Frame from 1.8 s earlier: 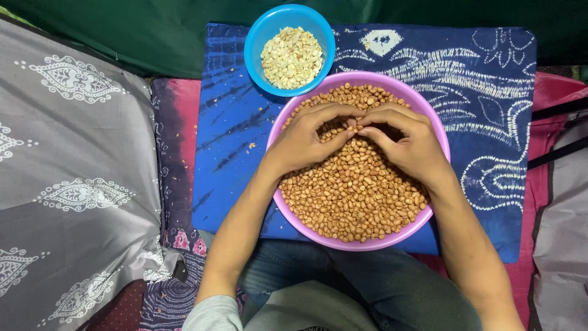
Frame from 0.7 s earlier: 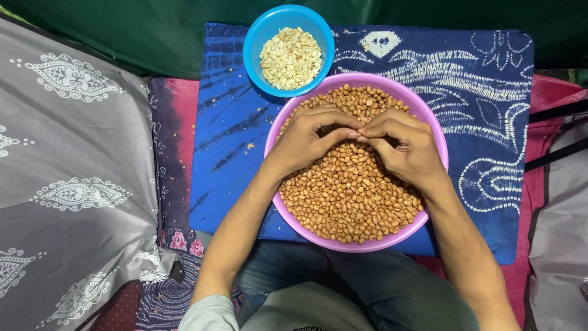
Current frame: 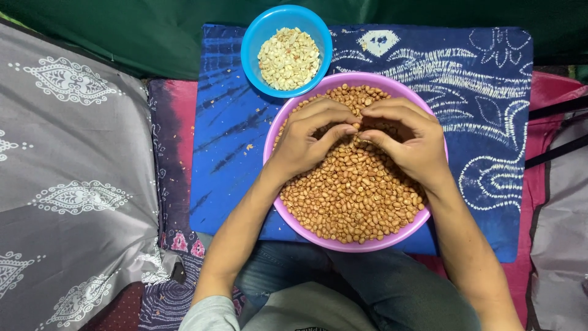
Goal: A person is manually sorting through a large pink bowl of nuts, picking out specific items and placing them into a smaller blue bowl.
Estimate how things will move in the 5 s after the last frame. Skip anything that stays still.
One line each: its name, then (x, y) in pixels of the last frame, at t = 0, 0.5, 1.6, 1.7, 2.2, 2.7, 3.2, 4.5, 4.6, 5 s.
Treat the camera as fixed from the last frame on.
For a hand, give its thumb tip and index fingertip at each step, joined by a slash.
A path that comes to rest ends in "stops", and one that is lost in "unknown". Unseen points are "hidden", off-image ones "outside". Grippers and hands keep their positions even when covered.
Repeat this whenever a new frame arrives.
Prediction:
left hand: (353, 130)/(358, 123) (344, 117)/(353, 117) (341, 141)/(352, 110) (342, 143)/(353, 110) (344, 141)/(355, 115) (344, 136)/(356, 113) (349, 134)/(358, 113) (354, 134)/(356, 105) stops
right hand: (360, 133)/(366, 114) (367, 122)/(368, 117) (367, 148)/(355, 122) (367, 147)/(355, 122) (365, 136)/(359, 122) (358, 132)/(354, 122) (354, 131)/(347, 122) (362, 128)/(361, 127) (362, 129)/(361, 127) (363, 132)/(365, 127)

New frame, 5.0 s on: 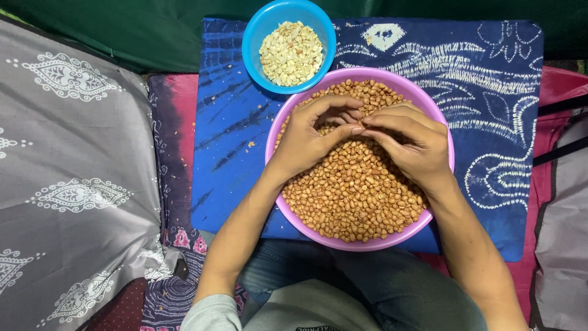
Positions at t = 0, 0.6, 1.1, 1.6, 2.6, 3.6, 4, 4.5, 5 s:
left hand: (360, 131)/(360, 102) (360, 134)/(363, 120) (360, 138)/(365, 131) (348, 123)/(354, 120) (349, 136)/(355, 129) (352, 133)/(359, 123) (354, 128)/(358, 124) (349, 127)/(355, 120) (329, 111)/(336, 88)
right hand: (367, 129)/(369, 124) (366, 127)/(371, 121) (363, 132)/(368, 125) (372, 115)/(367, 108) (364, 144)/(359, 110) (366, 135)/(366, 102) (368, 135)/(370, 104) (396, 122)/(382, 104) (394, 126)/(366, 97)

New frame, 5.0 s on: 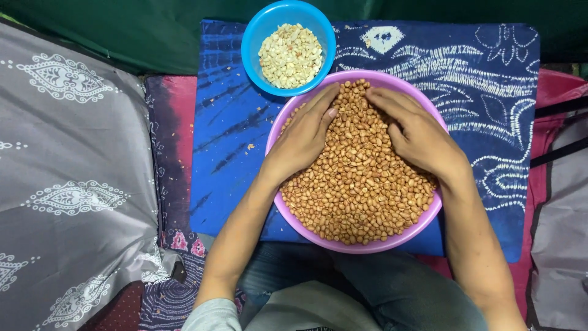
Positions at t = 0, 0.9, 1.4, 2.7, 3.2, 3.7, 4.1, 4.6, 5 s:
left hand: (332, 111)/(339, 88) (334, 113)/(330, 90) (345, 134)/(349, 102) (345, 129)/(354, 103) (356, 131)/(358, 104) (354, 130)/(356, 101) (358, 124)/(344, 72) (350, 125)/(358, 88) (336, 115)/(343, 83)
right hand: (397, 126)/(368, 97) (372, 106)/(344, 88) (379, 121)/(355, 104) (360, 136)/(356, 109) (366, 136)/(357, 109) (368, 126)/(366, 94) (378, 117)/(373, 81) (396, 130)/(389, 69) (392, 153)/(371, 144)

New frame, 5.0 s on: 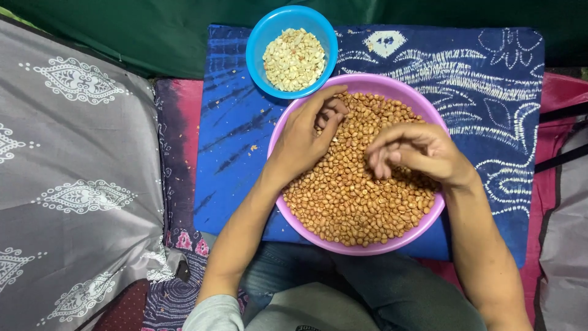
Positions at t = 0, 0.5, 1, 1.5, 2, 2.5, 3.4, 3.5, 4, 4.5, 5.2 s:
left hand: (338, 120)/(345, 88) (353, 139)/(362, 125) (345, 132)/(355, 118) (354, 129)/(356, 122) (353, 133)/(359, 130) (356, 133)/(360, 133) (354, 132)/(358, 123) (355, 132)/(360, 123) (358, 136)/(362, 125) (355, 134)/(357, 124) (359, 134)/(362, 127)
right hand: (392, 158)/(371, 148) (396, 117)/(389, 106) (380, 122)/(371, 105) (361, 125)/(369, 97) (355, 141)/(359, 126) (361, 133)/(361, 130) (362, 129)/(363, 123) (363, 130)/(363, 127) (366, 128)/(366, 128) (363, 130)/(369, 123) (365, 131)/(362, 131)

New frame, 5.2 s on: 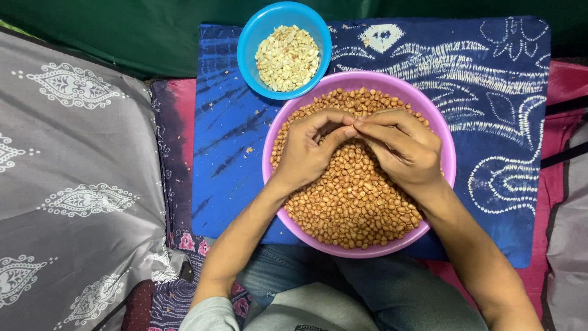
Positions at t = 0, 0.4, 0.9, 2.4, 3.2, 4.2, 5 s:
right hand: (362, 127)/(358, 127) (360, 129)/(360, 128) (361, 129)/(359, 126) (362, 126)/(359, 129) (363, 129)/(365, 132) (364, 124)/(364, 127) (357, 128)/(371, 120)

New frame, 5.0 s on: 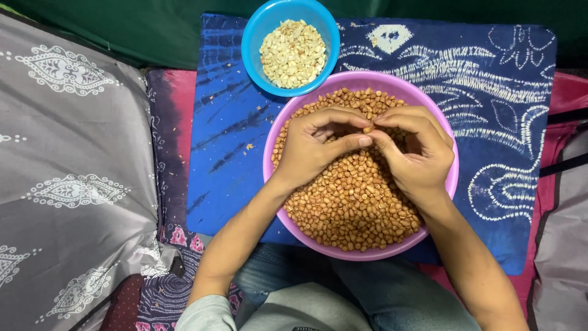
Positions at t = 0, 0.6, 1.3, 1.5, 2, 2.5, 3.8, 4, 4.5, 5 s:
left hand: (369, 142)/(367, 123) (362, 136)/(366, 126) (363, 136)/(364, 122) (367, 138)/(366, 122) (357, 130)/(359, 118) (370, 138)/(368, 117) (369, 138)/(371, 128) (368, 140)/(373, 132) (359, 130)/(367, 124) (356, 128)/(365, 128)
right hand: (368, 129)/(383, 122) (369, 134)/(372, 130) (373, 132)/(376, 129) (369, 132)/(375, 129) (379, 136)/(388, 126) (384, 128)/(384, 122) (377, 132)/(372, 131) (376, 133)/(371, 135) (373, 130)/(375, 124) (373, 132)/(376, 130)

